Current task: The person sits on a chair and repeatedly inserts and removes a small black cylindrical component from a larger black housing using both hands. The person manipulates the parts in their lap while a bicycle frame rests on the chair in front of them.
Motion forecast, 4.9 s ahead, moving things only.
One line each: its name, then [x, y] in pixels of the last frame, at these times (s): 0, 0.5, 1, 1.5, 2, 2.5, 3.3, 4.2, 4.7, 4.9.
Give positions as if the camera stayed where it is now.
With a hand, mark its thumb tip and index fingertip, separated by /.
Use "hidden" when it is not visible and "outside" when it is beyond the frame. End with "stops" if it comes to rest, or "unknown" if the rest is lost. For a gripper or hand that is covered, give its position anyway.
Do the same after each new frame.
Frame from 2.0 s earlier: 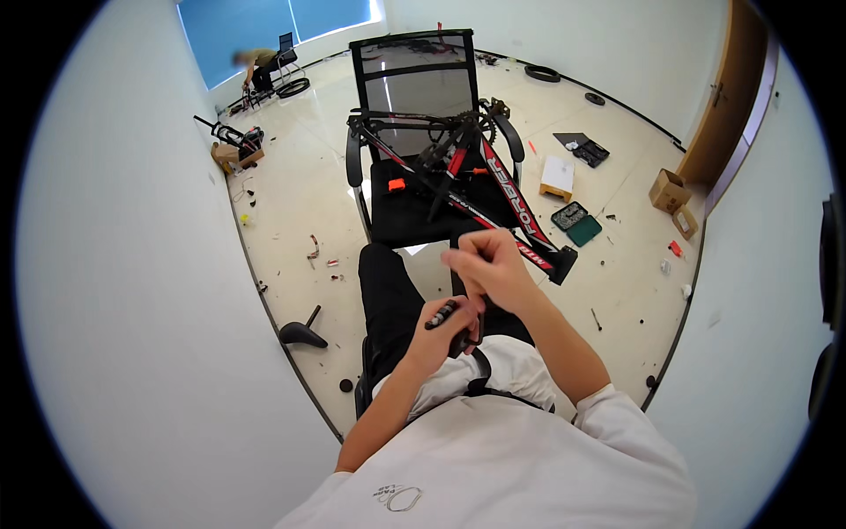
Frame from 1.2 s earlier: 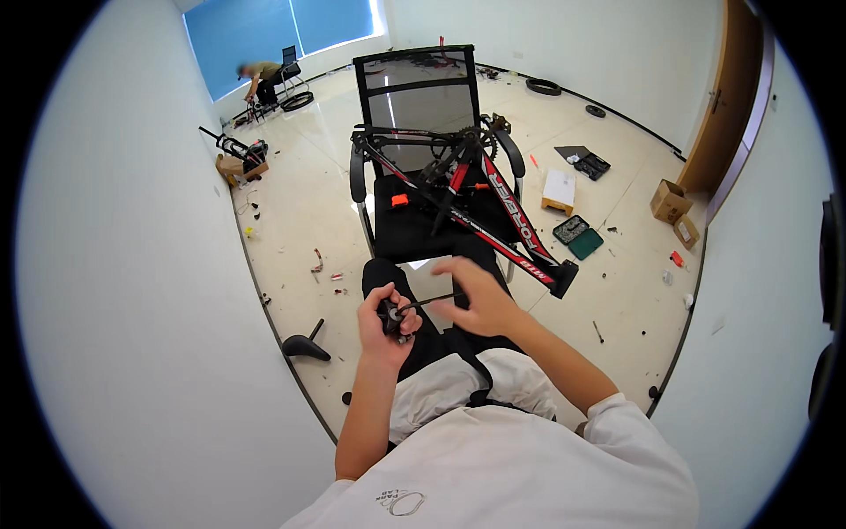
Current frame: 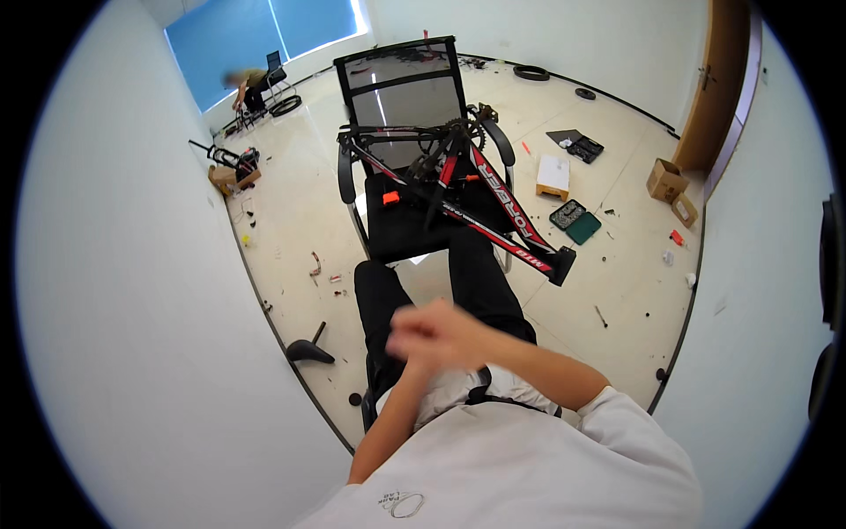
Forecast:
black bicycle gear shifter: [420, 321] [433, 324] [440, 308] [446, 309] [423, 321] [404, 315] [448, 325] [455, 329] [421, 317] [460, 337]
L-shaped hex key: [447, 305] [462, 299] [441, 291] [438, 308] [434, 324] [453, 308] [479, 301] [472, 306] [469, 296] [484, 304]
left hand: [441, 309]/[443, 321] [446, 300]/[443, 314] [460, 307]/[449, 297] [463, 314]/[457, 307] [429, 304]/[424, 307] [410, 306]/[408, 302] [468, 336]/[458, 325] [469, 328]/[464, 323] [438, 316]/[429, 307] [474, 338]/[470, 327]
right hand: [396, 342]/[419, 344] [460, 276]/[436, 261] [451, 269]/[438, 265] [470, 250]/[467, 247] [424, 383]/[424, 377] [444, 344]/[445, 336] [454, 250]/[454, 266] [438, 275]/[428, 270] [455, 290]/[451, 247] [430, 252]/[429, 223]

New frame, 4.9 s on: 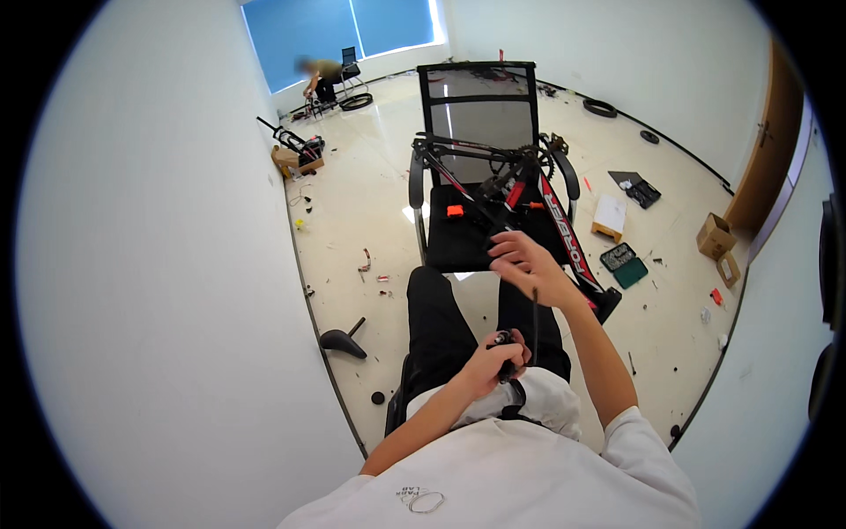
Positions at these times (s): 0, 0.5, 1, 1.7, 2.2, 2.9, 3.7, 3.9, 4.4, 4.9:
black bicycle gear shifter: [505, 356] [454, 318] [489, 334] [456, 324] [446, 318] [445, 315] [455, 321] [463, 326] [442, 323] [462, 328]
L-shaped hex key: [535, 328] [493, 317] [514, 393] [487, 351] [477, 313] [485, 348] [483, 328] [486, 336] [470, 333] [480, 330]
left hand: [518, 359]/[516, 348] [470, 319]/[462, 309] [505, 333]/[506, 328] [468, 310]/[461, 311] [464, 307]/[451, 309] [464, 306]/[456, 307] [474, 314]/[463, 317] [480, 317]/[472, 320] [443, 295]/[443, 309] [462, 301]/[468, 312]
right hand: [496, 269]/[497, 242] [489, 329]/[488, 290] [484, 376]/[468, 313] [491, 414]/[462, 387] [480, 294]/[470, 315] [497, 376]/[467, 396] [487, 316]/[489, 344] [514, 376]/[453, 392] [475, 359]/[468, 384] [444, 271]/[432, 259]

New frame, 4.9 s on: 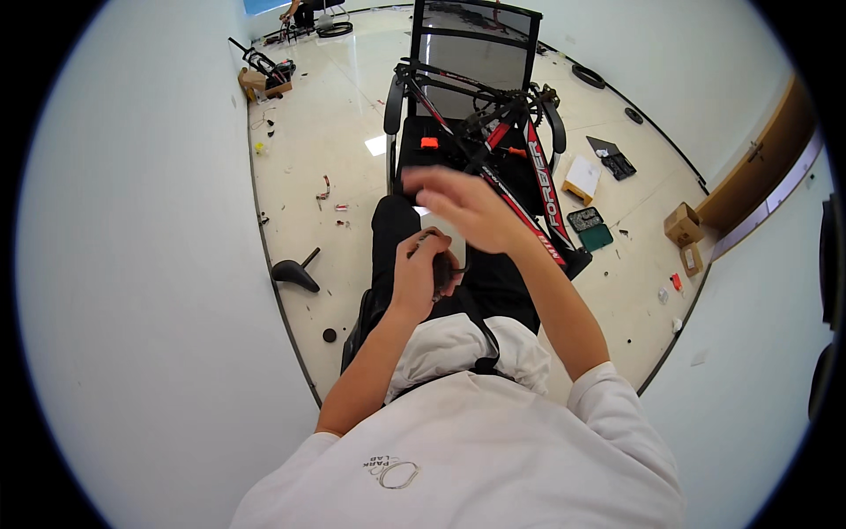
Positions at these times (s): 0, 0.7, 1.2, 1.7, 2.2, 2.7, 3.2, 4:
black bicycle gear shifter: [439, 267] [421, 256] [434, 257] [458, 274] [465, 287] [476, 286] [430, 260] [460, 284]
L-shaped hex key: [459, 271] hidden hidden [507, 272] [503, 284] [522, 266] [463, 262] [496, 250]
left hand: [441, 236]/[447, 250] [421, 228]/[425, 241] [437, 235]/[439, 244] [484, 269]/[477, 272] [491, 271]/[487, 290] [495, 269]/[492, 293] [428, 216]/[439, 247] [481, 281]/[482, 277]
right hand: [427, 200]/[413, 185] [447, 257]/[441, 282] [479, 248]/[487, 263] [510, 233]/[519, 262] [513, 215]/[531, 242] [489, 264]/[515, 279] [436, 323]/[456, 313] [493, 216]/[476, 231]

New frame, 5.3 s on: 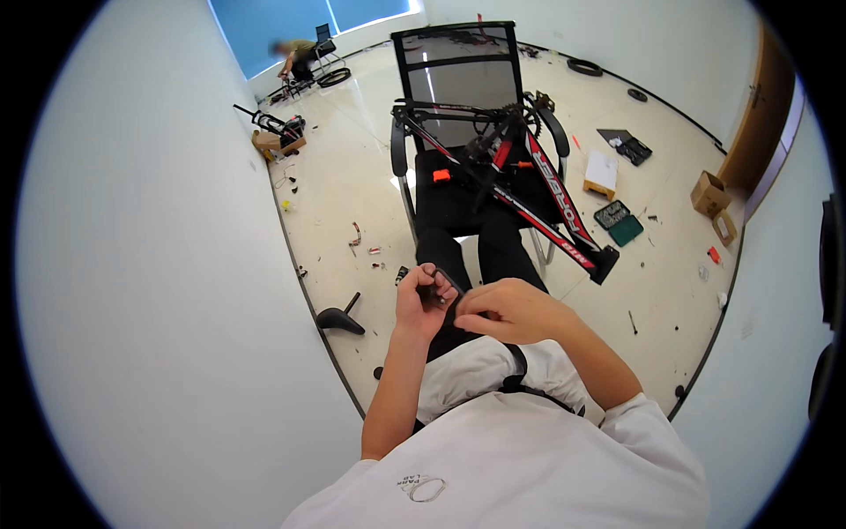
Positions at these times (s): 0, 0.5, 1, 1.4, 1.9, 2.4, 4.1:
black bicycle gear shifter: [422, 286] [484, 308] [479, 307] [475, 301] [435, 282] [456, 294] hidden
L-shaped hex key: [452, 283] [491, 288] [500, 263] [489, 265] [474, 268] [495, 288] hidden
left hand: [429, 277]/[427, 274] [497, 305]/[494, 304] [496, 305]/[492, 298] [495, 306]/[496, 299] [456, 284]/[451, 278] [472, 297]/[470, 292] [478, 281]/[476, 291]
right hand: [465, 325]/[476, 320] [489, 228]/[465, 272] [511, 215]/[482, 250] [487, 298]/[474, 308] [505, 337]/[498, 341] [514, 305]/[512, 289] [438, 336]/[401, 285]

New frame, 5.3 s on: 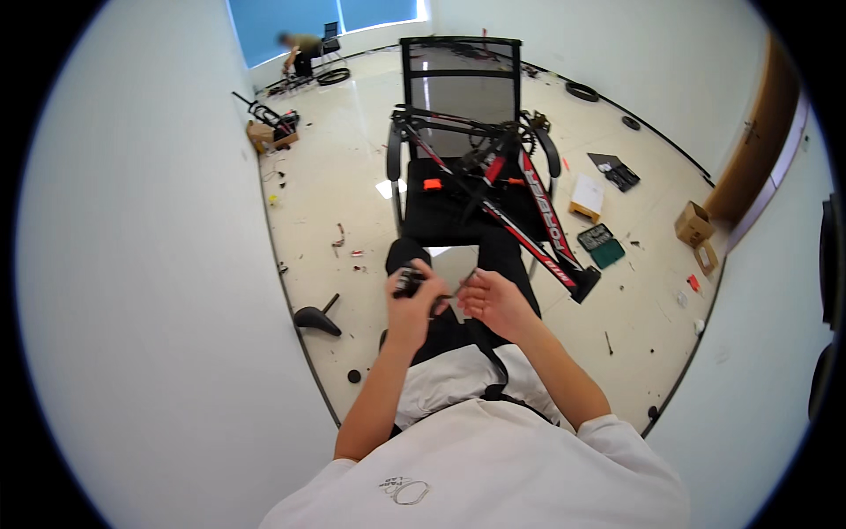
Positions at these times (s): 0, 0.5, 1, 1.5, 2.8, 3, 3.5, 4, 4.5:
black bicycle gear shifter: [418, 288] [469, 312] [463, 309] [430, 298] [409, 286] [404, 285] [496, 319] [485, 321] [465, 313]
L-shaped hex key: [461, 286] [492, 316] [491, 299] [468, 290] [446, 282] [453, 282] [514, 322] [508, 300] [496, 293]
left hand: [440, 279]/[432, 286] [488, 308]/[484, 317] [484, 318]/[480, 312] [441, 295]/[446, 294] [416, 275]/[414, 272] [416, 278]/[410, 273] [520, 320]/[512, 323] [513, 323]/[501, 327] [466, 277]/[475, 299]
right hand: [480, 272]/[466, 284] [455, 266]/[482, 285] [455, 249]/[491, 258] [498, 253]/[505, 271] [464, 291]/[469, 299] [472, 292]/[467, 293] [508, 241]/[523, 265] [524, 231]/[528, 252] [532, 212]/[538, 250]

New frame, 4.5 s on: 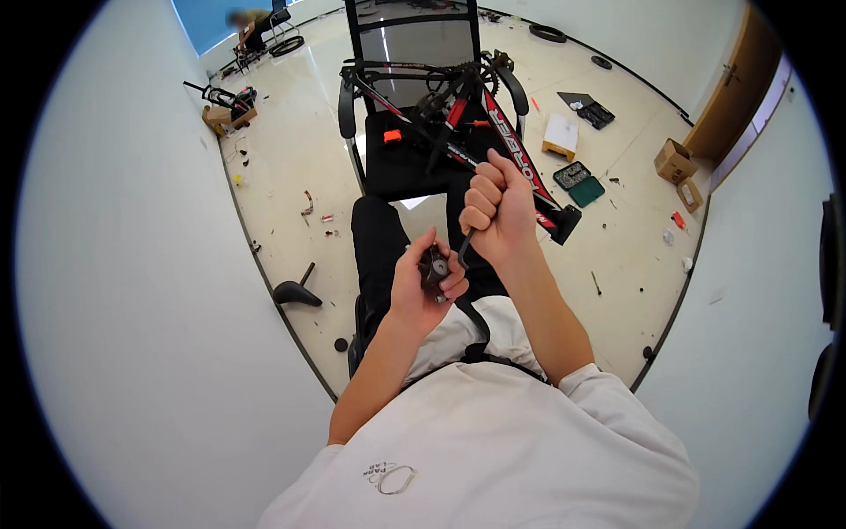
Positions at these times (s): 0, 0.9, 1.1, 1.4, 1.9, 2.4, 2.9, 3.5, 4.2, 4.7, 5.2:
black bicycle gear shifter: [434, 268] [427, 271] [428, 275] [434, 276] [433, 275] [430, 271] [442, 284] [413, 257] [406, 258] [445, 278] [478, 295]
L-shaped hex key: [465, 243] [455, 253] [461, 256] [460, 257] [461, 261] [462, 265] [467, 269] [463, 257] [458, 246] [484, 258] [513, 272]
left hand: [430, 229]/[442, 253] [420, 234]/[433, 258] [428, 237]/[437, 262] [439, 244]/[446, 268] [443, 245]/[442, 267] [440, 243]/[441, 256] [435, 252]/[450, 270] [396, 216]/[417, 249] [429, 254]/[413, 250] [429, 234]/[430, 240] [497, 303]/[493, 294]
right hand: [497, 151]/[507, 191] [488, 178]/[495, 216] [479, 178]/[493, 213] [460, 175]/[480, 209] unknown

